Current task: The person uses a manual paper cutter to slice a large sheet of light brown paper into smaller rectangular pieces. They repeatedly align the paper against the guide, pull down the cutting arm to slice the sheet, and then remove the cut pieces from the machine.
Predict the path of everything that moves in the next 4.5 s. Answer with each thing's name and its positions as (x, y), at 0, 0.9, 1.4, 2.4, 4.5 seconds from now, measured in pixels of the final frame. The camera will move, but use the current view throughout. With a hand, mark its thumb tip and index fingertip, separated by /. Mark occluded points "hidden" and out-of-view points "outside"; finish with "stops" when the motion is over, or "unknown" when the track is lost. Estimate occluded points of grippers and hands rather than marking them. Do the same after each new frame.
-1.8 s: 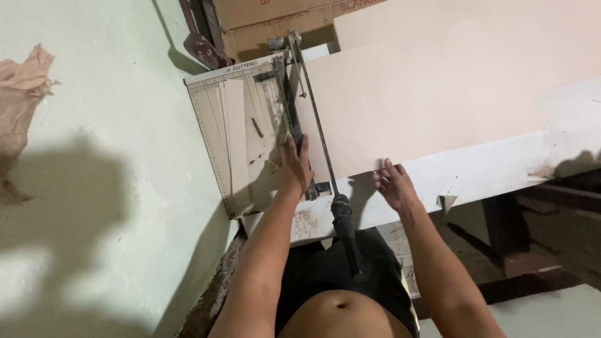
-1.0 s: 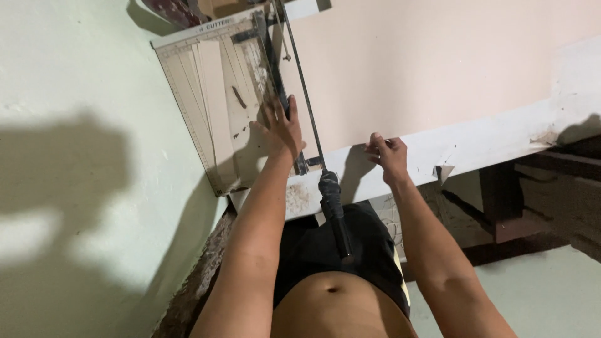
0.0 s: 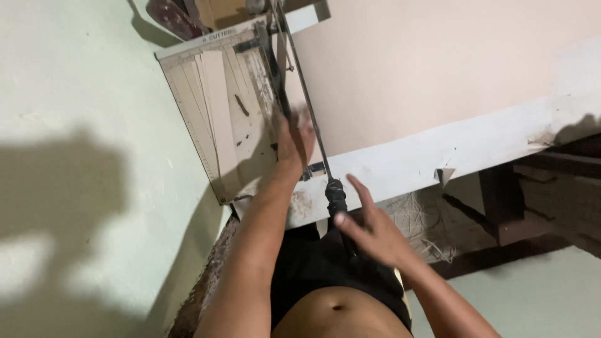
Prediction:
light brown paper sheet: (427, 77) (411, 72) stops
black metal paper clamp bar: (278, 86) (282, 90) (282, 94) (289, 97) (289, 97)
light brown paper strip: (295, 89) (233, 121) (233, 121) (233, 121) hidden
light brown paper strip: hidden hidden (298, 96) (267, 104) hidden
left hand: (316, 104)/(286, 100) (312, 147)/(295, 102) (307, 148)/(295, 101) (290, 173)/(292, 173) (305, 111)/(298, 113)
right hand: (341, 217)/(356, 179) (362, 144)/(361, 151) (333, 208)/(338, 177) (367, 191)/(366, 172) (338, 203)/(352, 171)

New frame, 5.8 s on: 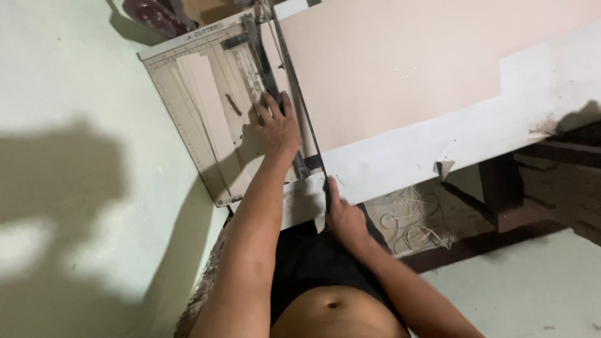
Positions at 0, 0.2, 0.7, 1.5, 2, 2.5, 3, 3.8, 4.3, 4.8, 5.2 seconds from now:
light brown paper sheet: (390, 64) (390, 64) (390, 64) (388, 75) (387, 75) (387, 75) (393, 72) (381, 73) (381, 73) (381, 73) (391, 86)
black metal paper clamp bar: (271, 86) (271, 89) (272, 90) (274, 94) (276, 95) (275, 98) (275, 98) (277, 94) (276, 97) (281, 98) (281, 98)
light brown paper strip: hidden hidden (288, 86) (212, 112) (212, 112) (212, 112) hidden hidden hidden hidden hidden
light brown paper strip: hidden hidden hidden hidden hidden (289, 89) (215, 116) (215, 112) (215, 112) (215, 112) hidden
light brown paper strip: hidden hidden hidden hidden hidden hidden hidden hidden (290, 91) (289, 103) (216, 115)
left hand: (298, 142)/(283, 96) (298, 141)/(281, 95) (305, 133)/(304, 119) (302, 144)/(288, 105) (302, 147)/(288, 100) (308, 142)/(309, 121) (249, 168)/(251, 164) (303, 145)/(287, 101) (304, 146)/(287, 100) (315, 162)/(314, 168) (252, 166)/(258, 153)
right hand: (330, 214)/(333, 179) (331, 213)/(333, 178) (334, 229)/(349, 183) (359, 141)/(358, 149) (331, 203)/(347, 161) (332, 220)/(345, 178) (384, 135)/(388, 141) (334, 209)/(348, 160) (336, 202)/(338, 172) (366, 177)/(370, 163) (375, 146)/(376, 148)

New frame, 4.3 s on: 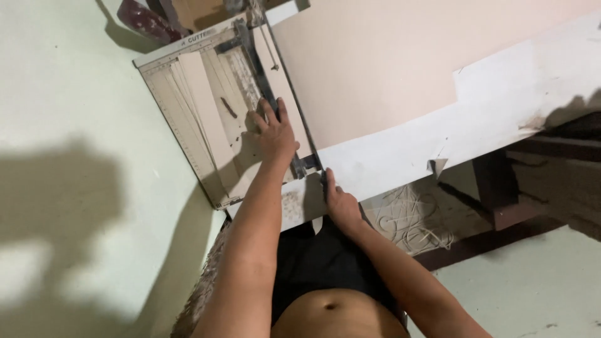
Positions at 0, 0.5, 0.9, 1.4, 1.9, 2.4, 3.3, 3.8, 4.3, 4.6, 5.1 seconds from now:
light brown paper sheet: (366, 68) (366, 68) (379, 80) (352, 72) (352, 72) (352, 72) (352, 72) (352, 72) (352, 72) (350, 74) (359, 73)
light brown paper strip: (283, 89) (282, 101) (210, 115) (209, 112) (209, 112) (209, 112) hidden hidden hidden hidden hidden
light brown paper strip: hidden hidden hidden hidden (282, 90) (252, 99) (211, 112) (211, 112) hidden hidden hidden
light brown paper strip: hidden hidden hidden hidden hidden hidden hidden hidden (284, 90) (267, 119) (206, 117)
left hand: (298, 143)/(280, 99) (310, 158)/(309, 165) (247, 164)/(252, 151) (300, 141)/(282, 98) (298, 141)/(281, 96) (282, 165)/(281, 171) (300, 143)/(283, 99) (299, 144)/(283, 100) (299, 147)/(296, 120) (300, 178)/(296, 183) (239, 175)/(243, 174)
right hand: (332, 198)/(332, 168) (358, 170)/(363, 157) (368, 141)/(369, 143) (342, 142)/(343, 157) (331, 199)/(335, 167) (368, 141)/(373, 144) (340, 153)/(347, 153) (330, 205)/(333, 173) (332, 206)/(343, 171) (318, 147)/(314, 135) (344, 144)/(344, 147)

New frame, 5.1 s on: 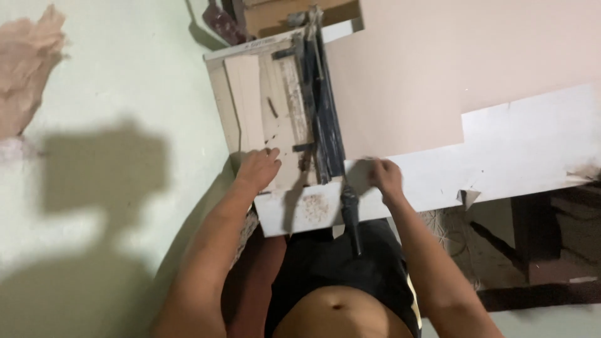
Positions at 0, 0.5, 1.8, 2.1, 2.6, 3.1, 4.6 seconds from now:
light brown paper sheet: (394, 92) (378, 107) (381, 98) (381, 98) (368, 106) (368, 104) (359, 96)
light brown paper strip: hidden hidden (323, 99) (309, 107) (250, 109) (253, 105) hidden
left hand: (267, 169)/(271, 169) (266, 144)/(232, 130) (328, 141)/(321, 105) (323, 164)/(323, 165) (302, 147)/(304, 122) (326, 149)/(316, 106) (329, 136)/(311, 94)
right hand: (370, 156)/(370, 161) (381, 167)/(383, 173) (337, 216)/(359, 181) (377, 169)/(381, 173) (374, 161)/(374, 167) (358, 175)/(367, 165) (371, 151)/(370, 154)

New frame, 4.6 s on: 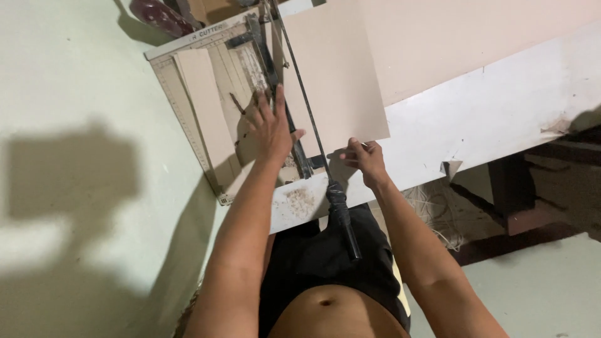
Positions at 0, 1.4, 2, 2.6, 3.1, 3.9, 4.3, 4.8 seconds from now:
light brown paper sheet: (331, 80) (335, 78) (325, 80) (328, 74) (328, 79) (312, 85) (322, 86) (322, 86)
light brown paper strip: hidden hidden hidden (293, 86) (266, 98) (219, 102) stops
left hand: (304, 131)/(277, 87) (252, 169)/(259, 165) (306, 141)/(289, 95) (305, 139)/(289, 92) (299, 164)/(297, 168) (309, 141)/(290, 109) (307, 140)/(290, 96) (319, 156)/(317, 163)
right hand: (350, 139)/(350, 140) (384, 125)/(390, 105) (367, 131)/(368, 112) (333, 200)/(340, 169) (358, 139)/(375, 118) (353, 138)/(353, 121) (329, 194)/(336, 173) (347, 154)/(353, 150)

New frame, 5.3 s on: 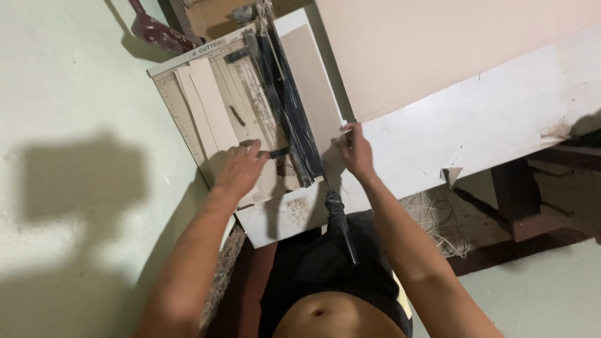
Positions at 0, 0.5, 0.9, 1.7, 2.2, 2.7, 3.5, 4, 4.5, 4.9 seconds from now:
light brown paper sheet: (313, 92) (300, 99) (309, 101) (309, 101) (314, 95) (312, 112) (290, 100) (296, 104) (296, 104) (283, 111)
black metal paper clamp bar: (279, 113) (274, 106) (275, 102) (278, 107) (278, 107) (278, 107) (274, 104) (278, 102) (284, 108) (259, 113)
light brown paper strip: hidden hidden hidden (294, 102) (230, 123) (227, 126) (213, 123) stops
left hand: (254, 173)/(264, 159) (306, 150)/(289, 112) (303, 152)/(286, 108) (310, 146)/(300, 114) (257, 180)/(263, 177) (250, 142)/(206, 119) (308, 151)/(293, 110) (305, 152)/(289, 111) (310, 153)/(295, 115) (318, 169)/(314, 171)
right hand: (338, 141)/(347, 132) (334, 152)/(331, 130) (330, 184)/(338, 152) (325, 213)/(337, 184) (323, 144)/(343, 128) (327, 149)/(329, 130) (322, 139)/(310, 125) (321, 232)/(339, 186) (327, 238)/(347, 188) (342, 203)/(340, 179)

